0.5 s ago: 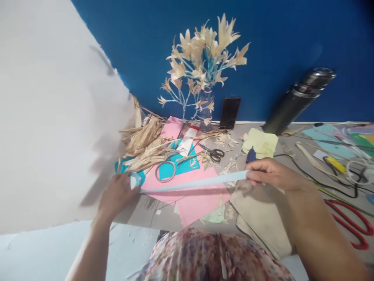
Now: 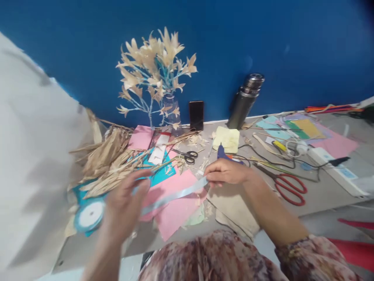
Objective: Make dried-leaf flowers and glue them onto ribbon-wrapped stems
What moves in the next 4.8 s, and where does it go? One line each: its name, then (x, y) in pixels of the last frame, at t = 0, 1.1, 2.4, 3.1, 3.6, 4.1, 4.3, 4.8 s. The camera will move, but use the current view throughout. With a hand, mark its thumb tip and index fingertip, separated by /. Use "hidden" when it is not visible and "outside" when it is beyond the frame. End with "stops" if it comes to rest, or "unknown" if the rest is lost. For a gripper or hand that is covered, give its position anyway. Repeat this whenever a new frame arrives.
small black-handled scissors: (188, 156) (188, 156) (189, 183) (179, 194) (180, 200) (183, 197) (182, 194) (181, 200)
right hand: (205, 179)/(208, 187) (254, 183)/(256, 177) (193, 185)/(189, 195) (175, 209)/(185, 203) (175, 213)/(185, 209) (184, 214)/(180, 209) (192, 206)/(179, 209) (187, 206)/(184, 216)

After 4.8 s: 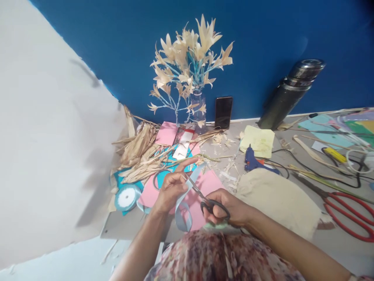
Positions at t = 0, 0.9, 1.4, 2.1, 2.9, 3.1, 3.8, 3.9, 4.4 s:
small black-handled scissors: (207, 203) (249, 167) (206, 191) (207, 200) stops
light blue ribbon strip: hidden (190, 212) (155, 201) (196, 198) (184, 171) (192, 169) (194, 163) (194, 161) (197, 163)
left hand: (191, 186)/(186, 193) (195, 191)/(193, 204) (150, 183)/(151, 190) (206, 190)/(201, 199) (191, 163)/(186, 168) (195, 161)/(191, 165) (195, 159)/(193, 164) (197, 159)/(194, 162) (200, 160)/(198, 162)
right hand: (214, 212)/(208, 218) (243, 176)/(234, 186) (204, 200)/(211, 197) (209, 209)/(210, 199) (206, 169)/(212, 169) (210, 169)/(211, 172) (200, 166)/(200, 165) (200, 167)/(202, 166) (200, 165)/(203, 165)

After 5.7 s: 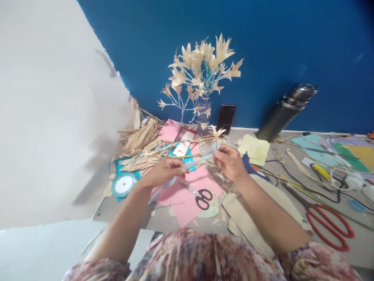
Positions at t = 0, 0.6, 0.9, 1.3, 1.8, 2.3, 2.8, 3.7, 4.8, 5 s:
light blue ribbon strip: (190, 165) (197, 166) (193, 168) (166, 164) (140, 163) (139, 153) (202, 153) (204, 151) (206, 157) (216, 158)
single dried-leaf flower on wire stem: (218, 135) (229, 128) (227, 129) (226, 130) (223, 132) (222, 134) (207, 139) (204, 143) (207, 146) (217, 145)
left hand: (188, 171)/(187, 177) (196, 163)/(199, 167) (201, 173)/(202, 178) (169, 160)/(170, 161) (134, 166)/(137, 159) (139, 153)/(139, 154) (203, 152)/(201, 153) (205, 149)/(202, 152) (207, 154)/(200, 152) (218, 157)/(211, 155)
right hand: (214, 153)/(218, 155) (224, 144)/(226, 145) (224, 144)/(225, 146) (223, 145)/(224, 146) (220, 148)/(222, 148) (219, 148)/(221, 149) (206, 156)/(209, 156) (204, 158)/(204, 160) (252, 168)/(253, 167) (253, 172)/(256, 170)

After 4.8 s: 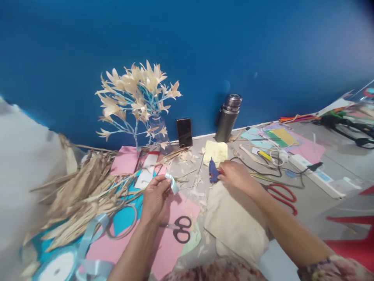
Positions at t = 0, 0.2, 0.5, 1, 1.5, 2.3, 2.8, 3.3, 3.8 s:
light blue ribbon strip: (172, 183) (183, 180) (208, 185) (204, 170) (206, 164) stops
single dried-leaf flower on wire stem: (171, 170) (181, 166) (204, 171) (200, 154) stops
blue hot glue gun: (214, 171) (216, 171) (216, 170) (226, 160) (237, 154) (229, 167) stops
left hand: (172, 180)/(165, 179) (184, 179)/(178, 178) (210, 183)/(201, 179) (207, 167)/(198, 163) (208, 161)/(201, 159) (206, 163)/(198, 159) stops
right hand: (219, 175)/(220, 173) (222, 178)/(224, 174) (221, 175)/(220, 170) (226, 163)/(227, 170) (239, 153)/(232, 160) (236, 174)/(223, 174) stops

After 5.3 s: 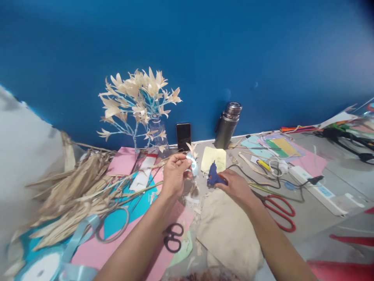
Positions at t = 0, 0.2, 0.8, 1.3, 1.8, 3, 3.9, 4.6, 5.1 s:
light blue ribbon strip: (193, 165) (196, 165) (197, 160) (201, 164) (202, 167) (203, 167) (202, 175) (203, 172) (208, 172)
single dried-leaf flower on wire stem: (192, 149) (193, 150) (203, 151) (205, 152) (205, 154) (206, 159) (200, 158) (204, 164) (210, 161)
blue hot glue gun: (215, 176) (213, 177) (209, 185) stops
left hand: (194, 160)/(185, 158) (195, 161)/(186, 159) (200, 167)/(190, 161) (201, 167)/(193, 158) (202, 168)/(198, 162) (199, 170)/(203, 172) (197, 171)/(200, 174) (198, 172)/(201, 179) (208, 180)/(205, 168)
right hand: (217, 184)/(217, 178) (216, 177)/(215, 175) (199, 166)/(200, 165) (203, 166)/(202, 162) (202, 167)/(201, 164) unknown

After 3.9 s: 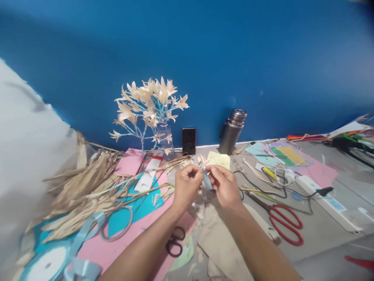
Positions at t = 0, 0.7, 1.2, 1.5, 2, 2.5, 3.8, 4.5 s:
single dried-leaf flower on wire stem: (204, 162) (208, 168) (214, 165) (212, 167) (209, 168) (208, 166) (209, 165) (208, 169)
left hand: (201, 174)/(204, 177) (202, 175)/(205, 183) (212, 184)/(209, 172) (205, 174)/(206, 178) (208, 175)/(203, 175) (202, 169)/(200, 174) (207, 169)/(200, 177) (195, 169)/(200, 173)
right hand: (211, 168)/(206, 169) (206, 173)/(210, 176) (214, 169)/(215, 172) (212, 171)/(213, 174) (209, 172)/(212, 176) (211, 170)/(209, 171) (210, 171)/(212, 171) (208, 168)/(207, 179)

